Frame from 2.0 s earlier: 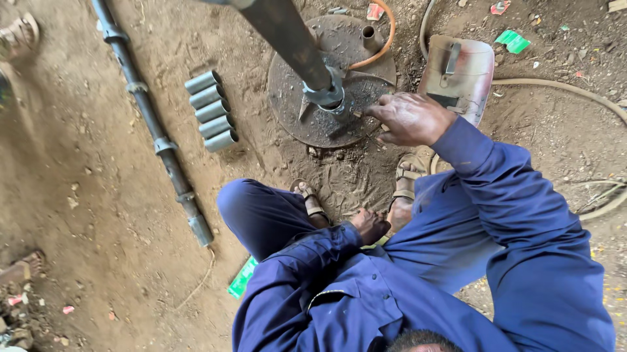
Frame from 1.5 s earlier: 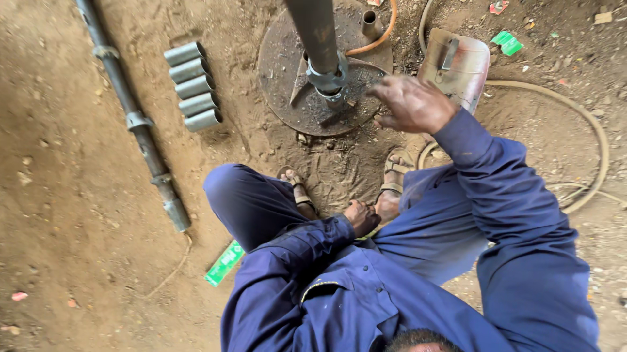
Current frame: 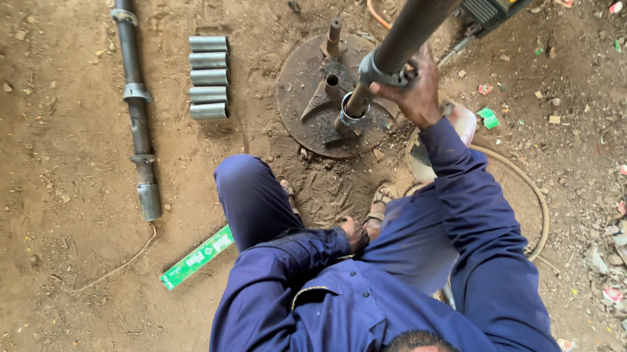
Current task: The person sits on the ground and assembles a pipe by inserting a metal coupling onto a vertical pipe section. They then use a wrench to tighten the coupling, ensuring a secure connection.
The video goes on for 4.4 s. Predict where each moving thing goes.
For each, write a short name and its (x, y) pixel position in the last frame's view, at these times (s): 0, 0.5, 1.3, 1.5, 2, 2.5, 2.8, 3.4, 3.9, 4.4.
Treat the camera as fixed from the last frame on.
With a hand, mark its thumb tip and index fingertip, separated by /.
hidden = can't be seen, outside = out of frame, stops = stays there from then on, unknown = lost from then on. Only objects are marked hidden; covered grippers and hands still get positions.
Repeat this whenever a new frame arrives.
grey metal coupling collar: (382, 74) (378, 70) (376, 86) (375, 84) (385, 67) (378, 78) (374, 82) stops
right hand: (368, 88)/(384, 53) (364, 88)/(382, 56) (370, 106)/(376, 69) (371, 102)/(378, 67) (381, 88)/(390, 52) (379, 92)/(382, 73) (376, 94)/(374, 70) (384, 110)/(385, 69) (389, 110)/(388, 79) (392, 116)/(397, 91)

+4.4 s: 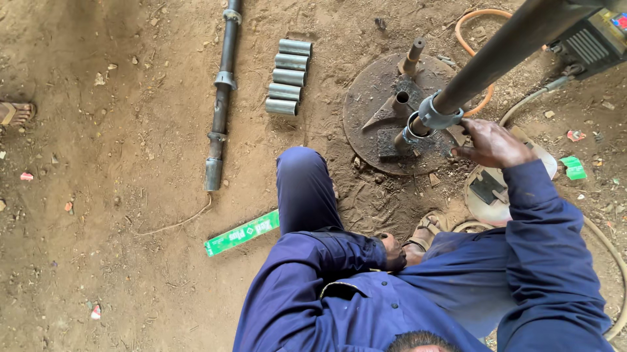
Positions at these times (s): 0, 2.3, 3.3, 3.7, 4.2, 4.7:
left hand: (398, 265)/(394, 260) (391, 271)/(390, 266) (385, 271)/(383, 265) (404, 273)/(404, 267) (413, 282)/(417, 279) (385, 279)/(387, 276)

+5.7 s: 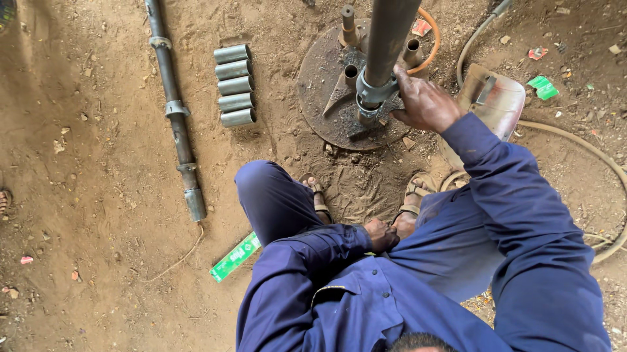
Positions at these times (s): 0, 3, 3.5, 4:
left hand: (395, 243)/(393, 244) (373, 88)/(352, 48) (372, 87)/(363, 69) (376, 89)/(368, 74)
right hand: (393, 115)/(397, 62) (428, 115)/(432, 112) (403, 123)/(409, 121) unknown

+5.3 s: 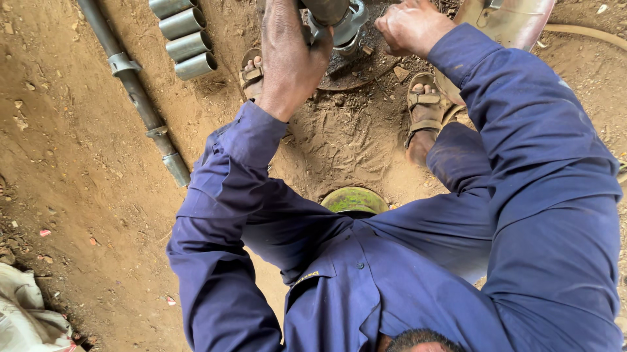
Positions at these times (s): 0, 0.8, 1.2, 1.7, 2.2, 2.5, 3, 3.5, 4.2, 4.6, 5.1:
grey metal coupling collar: (335, 22) (338, 18) (343, 10) outside outside outside outside outside outside outside outside
left hand: (321, 25)/outside (335, 37)/outside (351, 31)/outside (361, 21)/outside (361, 22)/outside (361, 23)/outside (365, 18)/outside (365, 1)/outside (364, 0)/outside (364, 8)/outside (363, 11)/outside
right hand: (392, 41)/(393, 32) (391, 46)/(397, 32) (388, 44)/(384, 27) (387, 43)/(382, 19) (392, 39)/(389, 12) (389, 36)/(382, 9) (385, 48)/(382, 23) (388, 41)/(381, 14) (387, 50)/(383, 24) stops

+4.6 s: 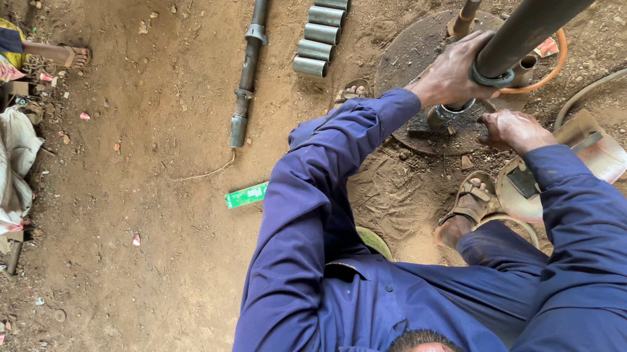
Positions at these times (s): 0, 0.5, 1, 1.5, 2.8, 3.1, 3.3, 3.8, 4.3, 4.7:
grey metal coupling collar: (492, 74) (485, 78) (484, 79) (480, 87) (476, 80) (477, 81) (477, 79) (481, 81) (488, 76) (488, 75)
left hand: (500, 95)/(502, 32) (498, 97)/(497, 36) (493, 97)/(495, 40) (485, 104)/(495, 48) (473, 105)/(481, 50) (474, 102)/(484, 44) (475, 101)/(482, 41) (479, 101)/(484, 46) (484, 94)/(496, 35) (485, 94)/(496, 37)
right hand: (478, 141)/(483, 121) (479, 139)/(484, 119) (479, 138)/(483, 120) (487, 133)/(481, 121) (480, 134)/(486, 116) (476, 108)/(491, 85) (470, 101)/(480, 74) (468, 103)/(474, 75) (469, 94)/(476, 70) (466, 98)/(477, 70)

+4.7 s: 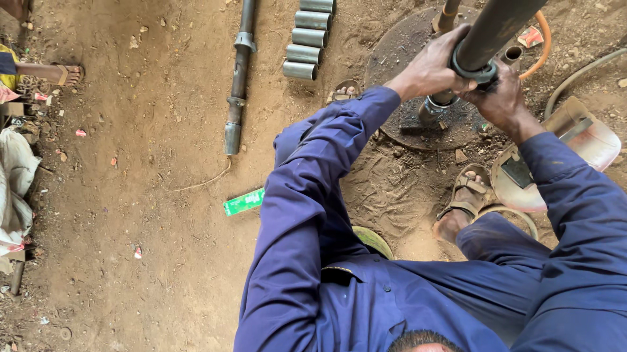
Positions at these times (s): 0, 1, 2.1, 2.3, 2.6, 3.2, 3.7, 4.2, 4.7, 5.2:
grey metal coupling collar: (473, 67) (476, 66) (466, 81) (466, 79) (469, 74) (463, 78) (465, 77) (463, 80) hidden hidden
left hand: (471, 87)/(478, 29) (486, 87)/(468, 41) (459, 103)/(461, 56) (459, 100)/(458, 55) (468, 97)/(463, 39) (465, 101)/(450, 53) (466, 97)/(456, 55) (454, 97)/(445, 62) (485, 75)/(476, 9) (480, 80)/(477, 14)
right hand: (453, 91)/(462, 64) (461, 87)/(468, 62) (462, 103)/(469, 74) (464, 99)/(470, 73) (472, 90)/(476, 59) (466, 91)/(470, 61) (472, 86)/(472, 61) (460, 92)/(475, 61) (458, 71)/(472, 50) (458, 74)/(473, 47)

